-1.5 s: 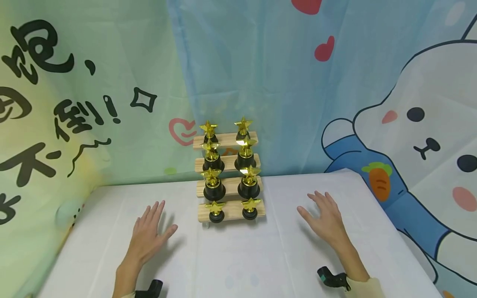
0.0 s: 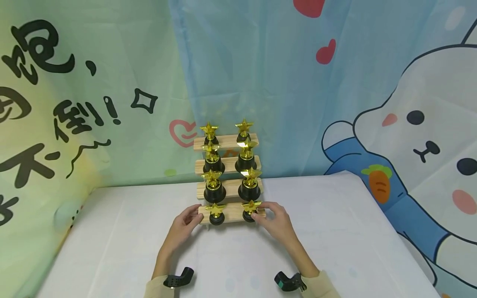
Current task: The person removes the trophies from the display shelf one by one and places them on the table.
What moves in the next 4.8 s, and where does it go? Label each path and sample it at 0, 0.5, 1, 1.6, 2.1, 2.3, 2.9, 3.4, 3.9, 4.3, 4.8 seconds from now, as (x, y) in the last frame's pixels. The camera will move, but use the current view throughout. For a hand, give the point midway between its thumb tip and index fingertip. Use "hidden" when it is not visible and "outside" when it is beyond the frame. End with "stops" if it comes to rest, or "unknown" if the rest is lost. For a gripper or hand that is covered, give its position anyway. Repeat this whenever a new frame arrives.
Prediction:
small gold star trophy: (250, 211) (251, 212) (250, 213) (251, 213) (245, 221) (237, 229) (212, 246) (204, 250) stops
right hand: (264, 208) (262, 209) (261, 210) (259, 211) (253, 215) (244, 223) (219, 240) (212, 245) stops

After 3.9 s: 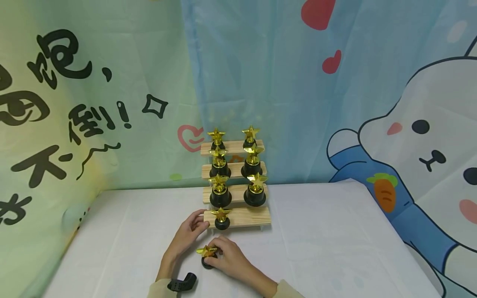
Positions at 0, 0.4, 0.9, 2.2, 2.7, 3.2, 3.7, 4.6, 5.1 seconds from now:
right hand: (217, 251) (217, 253) (216, 253) (240, 219) (235, 216) stops

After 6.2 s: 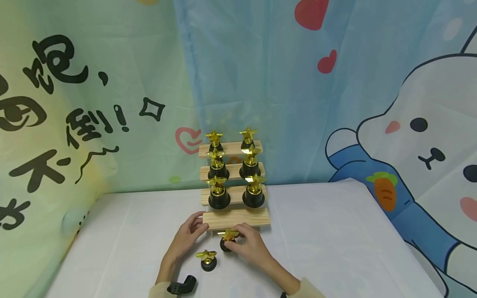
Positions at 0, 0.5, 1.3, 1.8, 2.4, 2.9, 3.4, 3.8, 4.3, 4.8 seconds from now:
small gold star trophy: (228, 240) (230, 254) (230, 262) stops
right hand: (236, 235) (237, 248) (237, 256) (237, 256) (237, 253) (246, 244) (267, 214) (275, 196) (266, 187) (262, 188)

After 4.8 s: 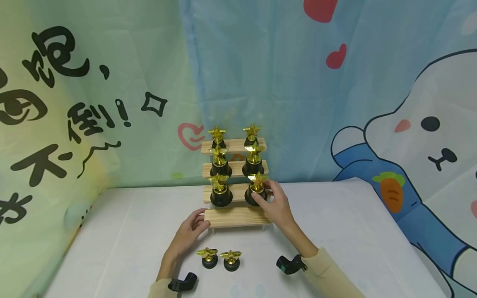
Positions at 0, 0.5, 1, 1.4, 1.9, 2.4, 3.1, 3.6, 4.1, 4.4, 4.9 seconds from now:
large gold star trophy: (257, 190) (256, 191) (256, 194) (257, 194) (256, 202) (262, 225) (260, 249) (260, 254) stops
right hand: (265, 187) (265, 187) (264, 189) (264, 190) (264, 199) (269, 217) (266, 241) (265, 245) (266, 246) (265, 246) (266, 249)

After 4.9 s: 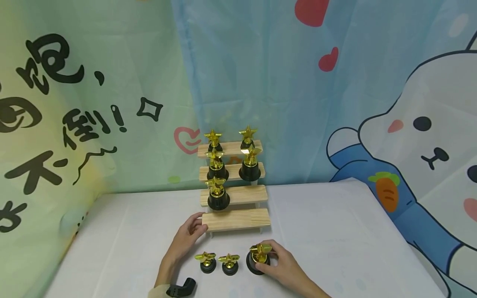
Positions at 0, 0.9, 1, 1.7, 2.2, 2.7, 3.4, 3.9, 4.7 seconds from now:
right hand: (264, 251) (265, 246) (265, 244) (258, 212) (243, 194) (232, 192) (230, 191) (229, 192) (230, 197)

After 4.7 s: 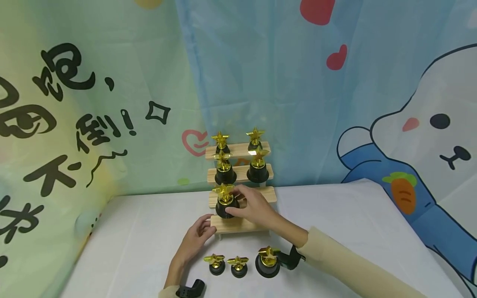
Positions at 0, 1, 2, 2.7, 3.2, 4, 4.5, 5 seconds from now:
large gold star trophy: (227, 202) (254, 240) (289, 253) (307, 250) (303, 254) (301, 259) stops
right hand: (238, 199) (264, 233) (296, 245) (314, 243) (310, 249) (307, 252) (306, 254) (308, 256)

